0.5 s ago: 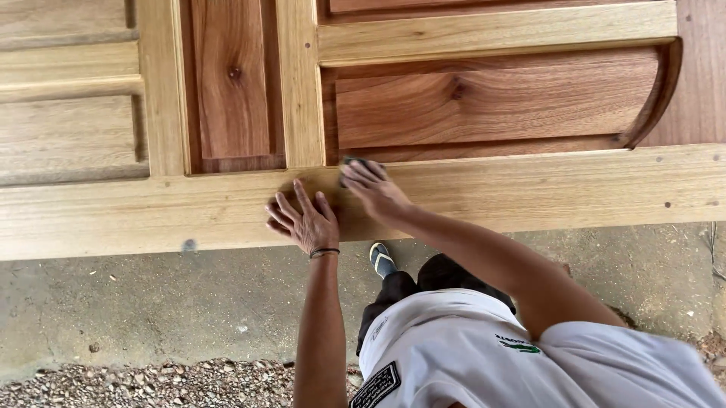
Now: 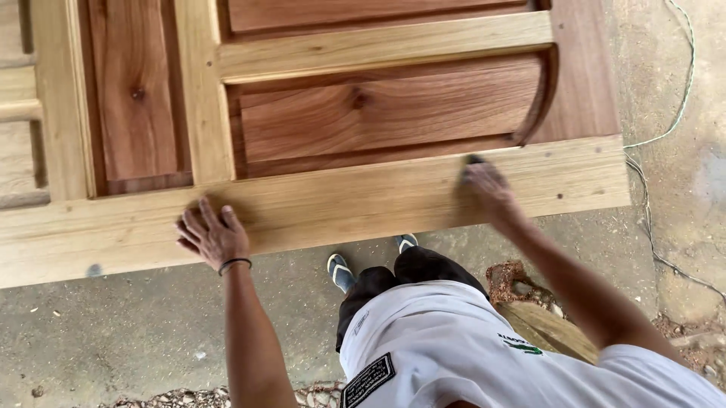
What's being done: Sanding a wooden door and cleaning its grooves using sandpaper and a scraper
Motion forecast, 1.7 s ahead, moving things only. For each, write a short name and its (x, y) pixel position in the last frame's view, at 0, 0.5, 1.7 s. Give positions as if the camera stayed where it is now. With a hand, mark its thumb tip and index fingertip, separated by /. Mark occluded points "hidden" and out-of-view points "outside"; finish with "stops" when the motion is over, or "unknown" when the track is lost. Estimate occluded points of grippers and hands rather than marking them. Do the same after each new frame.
small dark sandpaper pad: (474, 167) (373, 184) (517, 193)
left hand: (224, 205)/(201, 197) (357, 203)/(326, 187) (286, 215)/(239, 234)
right hand: (470, 185)/(457, 174) (385, 202)/(371, 197) (526, 206)/(507, 196)

